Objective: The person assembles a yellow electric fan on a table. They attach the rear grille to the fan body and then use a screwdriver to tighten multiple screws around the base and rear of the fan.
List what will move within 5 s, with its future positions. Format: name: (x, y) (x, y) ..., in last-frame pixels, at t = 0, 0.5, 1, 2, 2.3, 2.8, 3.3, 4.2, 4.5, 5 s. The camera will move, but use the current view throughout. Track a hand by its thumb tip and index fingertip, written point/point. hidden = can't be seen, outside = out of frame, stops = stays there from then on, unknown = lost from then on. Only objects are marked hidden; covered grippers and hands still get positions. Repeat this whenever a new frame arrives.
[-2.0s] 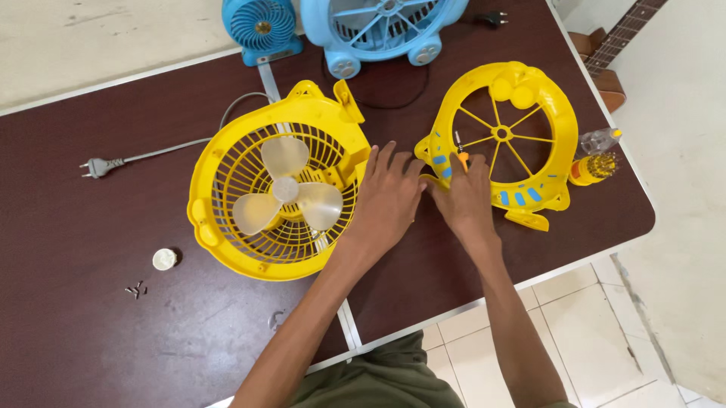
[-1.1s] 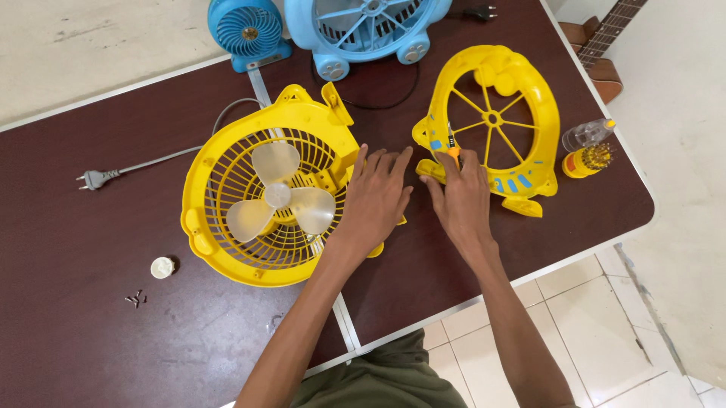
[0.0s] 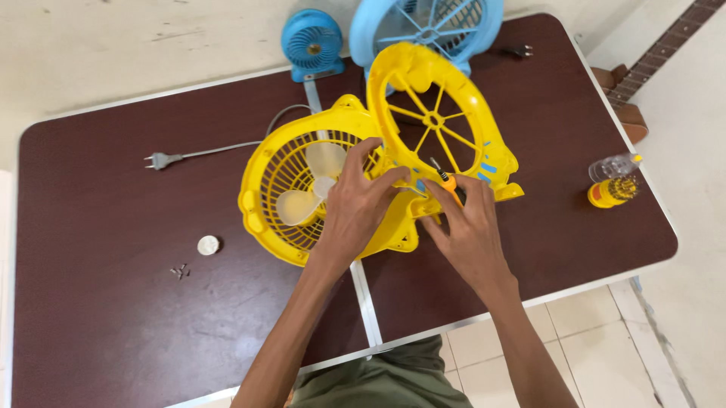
yellow and blue fan grille cover: (434, 122) (308, 125) (275, 146) (298, 169) (299, 167) stops
orange and black screwdriver: (449, 184) (370, 173) hidden hidden (385, 116) (376, 107) (378, 113) stops
left hand: (397, 192)/(402, 172) (296, 204)/(282, 184) (218, 174)/(160, 141) (251, 189)/(204, 164) (256, 188)/(210, 168) (264, 191)/(215, 172) (268, 194)/(220, 172) (255, 193)/(217, 166) (257, 195)/(218, 168) (250, 196)/(226, 173)
right hand: (424, 220)/(428, 183) (374, 201)/(354, 184) (364, 179)/(365, 157) (367, 133)/(375, 143) (360, 121)/(373, 128) (343, 131)/(365, 125) (345, 138)/(365, 123) (346, 136)/(368, 121) (348, 137)/(368, 123) (349, 139)/(371, 128)

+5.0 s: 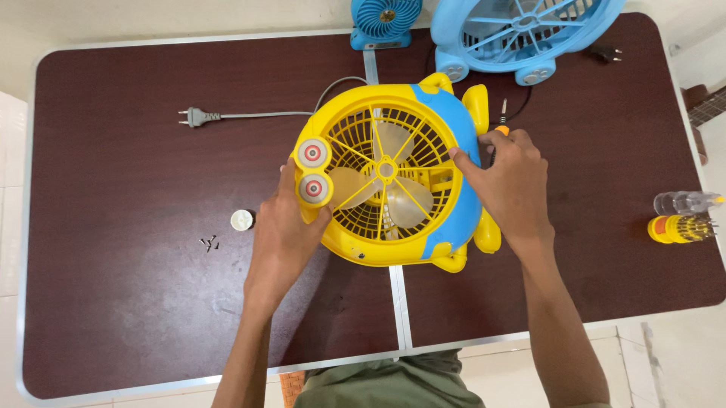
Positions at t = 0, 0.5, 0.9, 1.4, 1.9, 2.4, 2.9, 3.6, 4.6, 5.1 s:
yellow and blue fan grille cover: (389, 171) (391, 171) (394, 169) (394, 169) (394, 167) (395, 167) (393, 164) (392, 164) (391, 161) (392, 156)
yellow fan body with blades: (386, 181) (386, 181) (386, 181) (386, 181) (386, 181) (386, 181) (388, 172) (389, 167) (391, 160) (393, 156)
orange and black screwdriver: (503, 129) (505, 128) (509, 128) (508, 133) (505, 140) (508, 143) (509, 144) (429, 215) (430, 209) (437, 206)
left hand: (328, 203)/(303, 169) (328, 200)/(304, 162) (333, 196)/(298, 156) (331, 199)/(298, 159) (331, 196)/(301, 160) (331, 199)/(298, 161) (331, 196)/(300, 159) (377, 268)/(389, 230) (369, 252)/(385, 218) (373, 245)/(384, 205)
right hand: (454, 152)/(480, 143) (459, 150)/(481, 140) (461, 147)/(483, 139) (456, 157)/(487, 128) (462, 166)/(481, 136) (461, 165)/(486, 137) (459, 169)/(484, 136) (418, 267)/(418, 223) (418, 255)/(424, 217) (421, 239)/(426, 211)

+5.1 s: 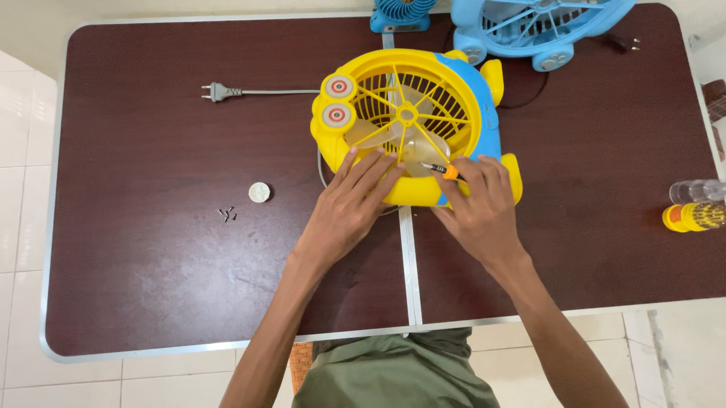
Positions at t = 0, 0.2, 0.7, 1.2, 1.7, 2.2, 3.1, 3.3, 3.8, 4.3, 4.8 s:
yellow and blue fan grille cover: (408, 120) (416, 124) (426, 114) (529, 88) hidden hidden hidden hidden hidden hidden hidden
yellow fan body with blades: (406, 131) (411, 138) (400, 155) (451, 129) (424, 152) (410, 160) (416, 152) stops
orange and black screwdriver: (450, 172) (469, 162) (518, 135) (574, 121) (522, 151) (501, 156) (359, 137) (279, 166) (247, 195) (242, 197) (263, 179)
left hand: (387, 207)/(400, 166) (397, 192)/(402, 154) (306, 160)/(299, 130) (344, 148)/(346, 128) (343, 145)/(348, 140) (345, 138)/(340, 140) (284, 163)/(280, 150) (243, 193)/(233, 175) (233, 224)/(222, 209) (225, 223)/(225, 214) (231, 213)/(233, 202)
right hand: (433, 206)/(440, 175) (442, 196)/(449, 159) (466, 180)/(487, 139) (546, 143)/(530, 134) (502, 155)/(490, 160) (481, 167)/(481, 158) (343, 167)/(339, 151) (271, 194)/(268, 181) (244, 218)/(240, 207) (240, 219)/(239, 209) (255, 207)/(258, 201)

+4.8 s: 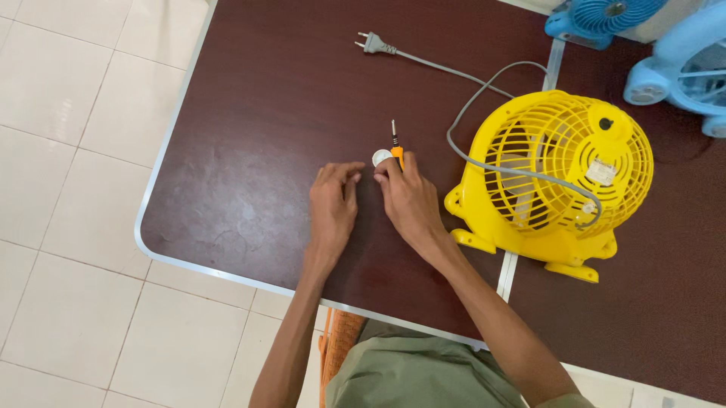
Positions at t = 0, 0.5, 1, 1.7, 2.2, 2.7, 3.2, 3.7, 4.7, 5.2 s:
yellow fan body with blades: (551, 178) (551, 178) (551, 178) (551, 178) (551, 178) (556, 174) (563, 166) (567, 167) stops
orange and black screwdriver: (397, 152) (438, 152) (503, 159) (715, 245) (664, 269) (654, 266) (660, 261) (670, 265) (667, 279) (640, 268)
small metal screw: hidden (410, 171) (472, 179) (670, 254) (627, 272) (614, 268) (622, 265) hidden hidden hidden
left hand: (354, 176)/(361, 165) (403, 169)/(407, 162) (462, 178)/(467, 172) (644, 254)/(679, 253) (591, 278)/(633, 267) (579, 268)/(621, 249) (589, 259)/(627, 248) (585, 266)/(623, 256) (597, 270)/(622, 260) (606, 273)/(620, 261)
right hand: (377, 177)/(383, 172) (410, 171)/(417, 166) (477, 190)/(482, 177) (661, 254)/(659, 253) (628, 279)/(626, 274) (618, 279)/(621, 268) (625, 274)/(627, 263) (655, 277)/(646, 260) (667, 293)/(673, 267) (645, 284)/(655, 275)

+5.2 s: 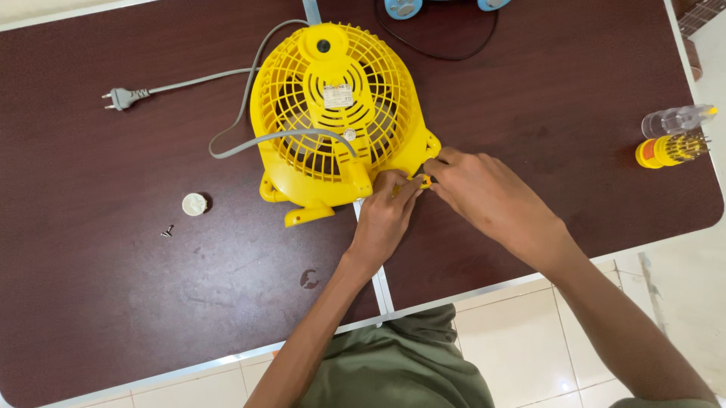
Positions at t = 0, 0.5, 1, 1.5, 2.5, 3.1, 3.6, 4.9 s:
right hand: (438, 191)/(442, 177) (447, 193)/(439, 173) (428, 192)/(441, 174) (450, 194)/(447, 175) (435, 184)/(463, 167) (433, 186)/(450, 166) (443, 184)/(445, 167) (429, 184)/(450, 158)

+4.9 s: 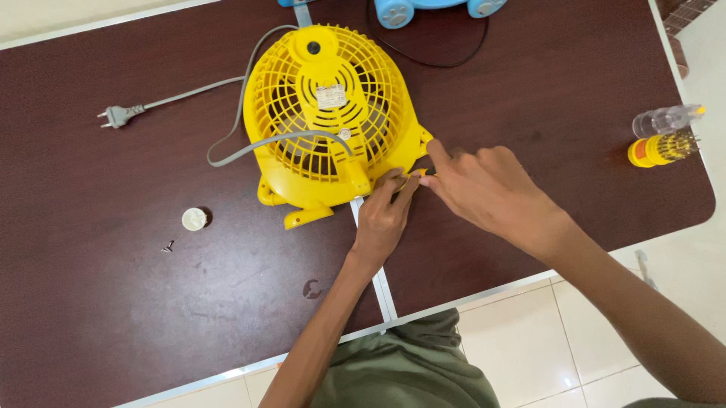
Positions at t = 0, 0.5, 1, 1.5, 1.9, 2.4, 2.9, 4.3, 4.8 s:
right hand: (428, 185)/(447, 159) (431, 183)/(449, 165) (449, 187)/(449, 168) (422, 183)/(455, 171) (438, 190)/(443, 158) (432, 184)/(458, 162) (439, 190)/(452, 165) (421, 175)/(448, 158) (437, 185)/(443, 167)

